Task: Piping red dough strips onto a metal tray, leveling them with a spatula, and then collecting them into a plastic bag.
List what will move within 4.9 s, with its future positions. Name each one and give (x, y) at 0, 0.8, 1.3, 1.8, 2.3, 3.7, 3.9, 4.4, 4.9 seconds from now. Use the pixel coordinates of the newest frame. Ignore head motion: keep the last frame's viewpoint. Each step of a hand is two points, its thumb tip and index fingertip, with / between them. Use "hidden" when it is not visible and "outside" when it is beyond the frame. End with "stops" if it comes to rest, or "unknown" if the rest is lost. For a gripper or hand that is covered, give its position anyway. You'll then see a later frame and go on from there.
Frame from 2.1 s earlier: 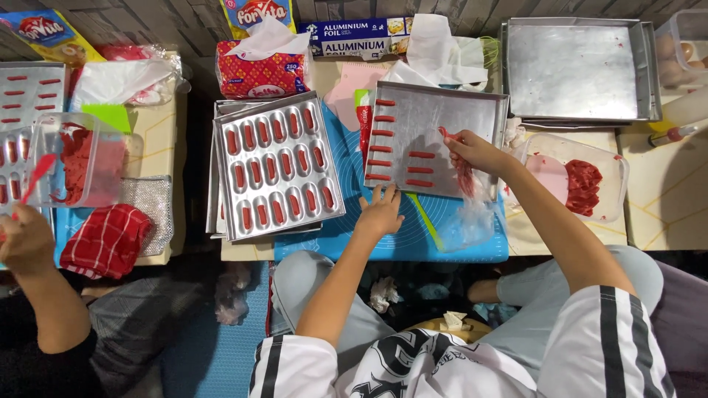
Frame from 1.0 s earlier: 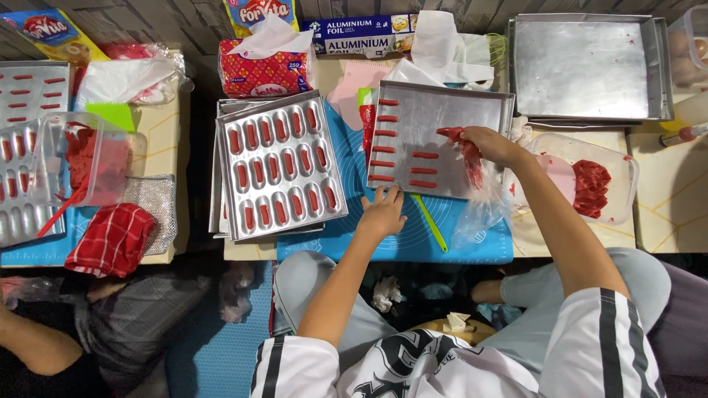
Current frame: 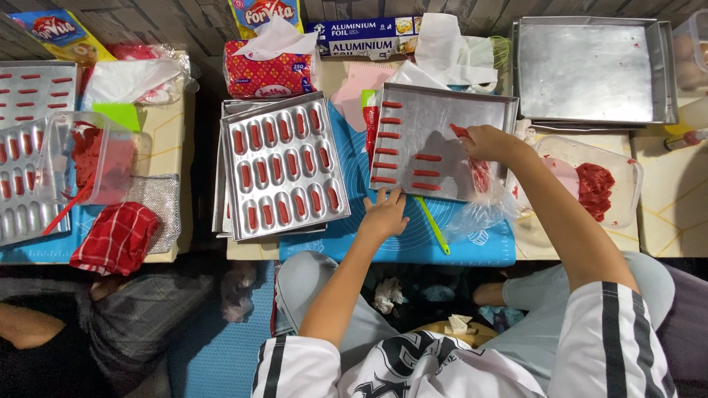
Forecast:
clear piping bag with red dough: (480, 176) (469, 173) (473, 176) (475, 181) (477, 184) (485, 188) (486, 187) (496, 178) (491, 172)
right hand: (461, 137)/(469, 141) (437, 140)/(442, 146) (428, 142)/(445, 141) (424, 144)/(444, 143) (428, 144)/(445, 142) (445, 142)/(454, 144) (445, 142)/(454, 144) (464, 148)/(474, 141) (476, 134)/(487, 139)

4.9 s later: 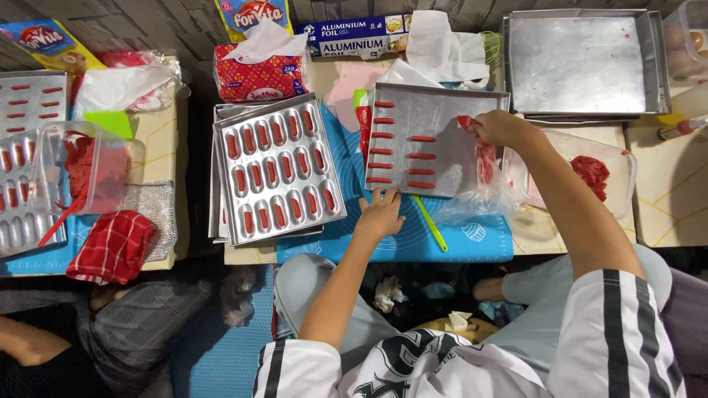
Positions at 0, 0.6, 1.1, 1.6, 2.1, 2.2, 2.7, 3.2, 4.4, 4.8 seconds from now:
clear piping bag with red dough: (486, 167) (470, 156) (467, 156) (462, 156) (462, 166) (463, 167) (462, 167) (465, 167) (471, 164) (474, 163)
right hand: (469, 130)/(480, 134) (443, 115)/(449, 115) (424, 115)/(438, 118) (424, 118)/(438, 113) (418, 124)/(435, 122) (418, 125)/(434, 123) (416, 125)/(432, 123) (421, 125)/(434, 123) (435, 121)/(442, 125) (444, 126)/(448, 124)

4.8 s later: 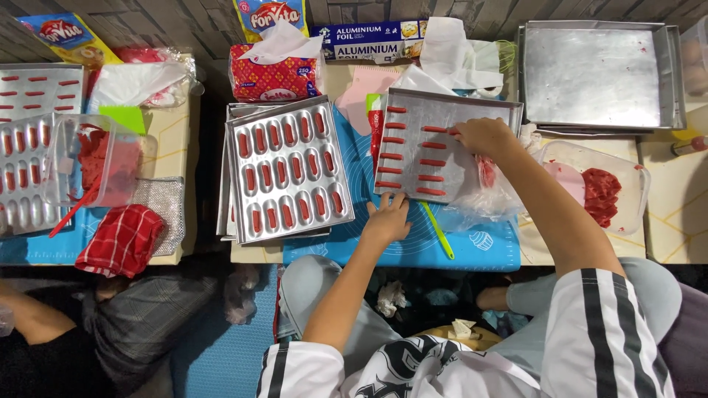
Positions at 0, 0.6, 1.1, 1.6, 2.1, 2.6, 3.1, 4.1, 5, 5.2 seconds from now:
clear piping bag with red dough: (487, 174) (490, 187) (480, 196) stops
pink plastic dough scraper: (566, 181) (566, 181) (566, 181) (566, 181) (566, 181) (566, 181) (567, 191) (507, 180) (488, 219) (479, 221)
left hand: (407, 224)/(404, 206) (407, 222)/(402, 204) (406, 222)/(401, 206) (405, 225)/(398, 210) (403, 228)/(395, 208) (456, 238)/(461, 211) (445, 255)/(467, 238) (434, 237)/(458, 222) (445, 224)/(453, 210) (449, 229)/(448, 221)
right hand: (457, 135)/(462, 132) (485, 163)/(497, 156) (481, 182)/(490, 154) (482, 180)/(484, 177) (482, 193)/(494, 177) (581, 194)/(599, 173) (563, 187)/(581, 167) (526, 197)/(534, 194) (505, 223)/(510, 224) (505, 238)/(508, 238)

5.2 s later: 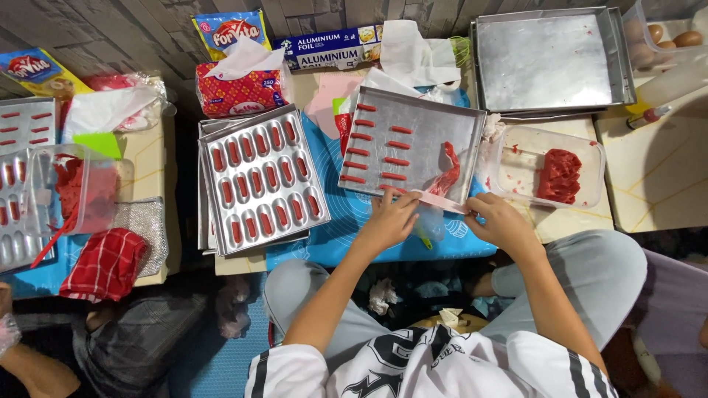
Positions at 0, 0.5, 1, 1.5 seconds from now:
pink plastic dough scraper: (441, 202) (447, 186) (452, 159) (446, 150)
left hand: (418, 215)/(417, 207) (431, 229)/(430, 198) (422, 226)/(437, 208) (415, 225)/(434, 213)
right hand: (470, 216)/(473, 215) (466, 192)/(463, 186) (475, 166)/(474, 168) (461, 162)/(451, 144)

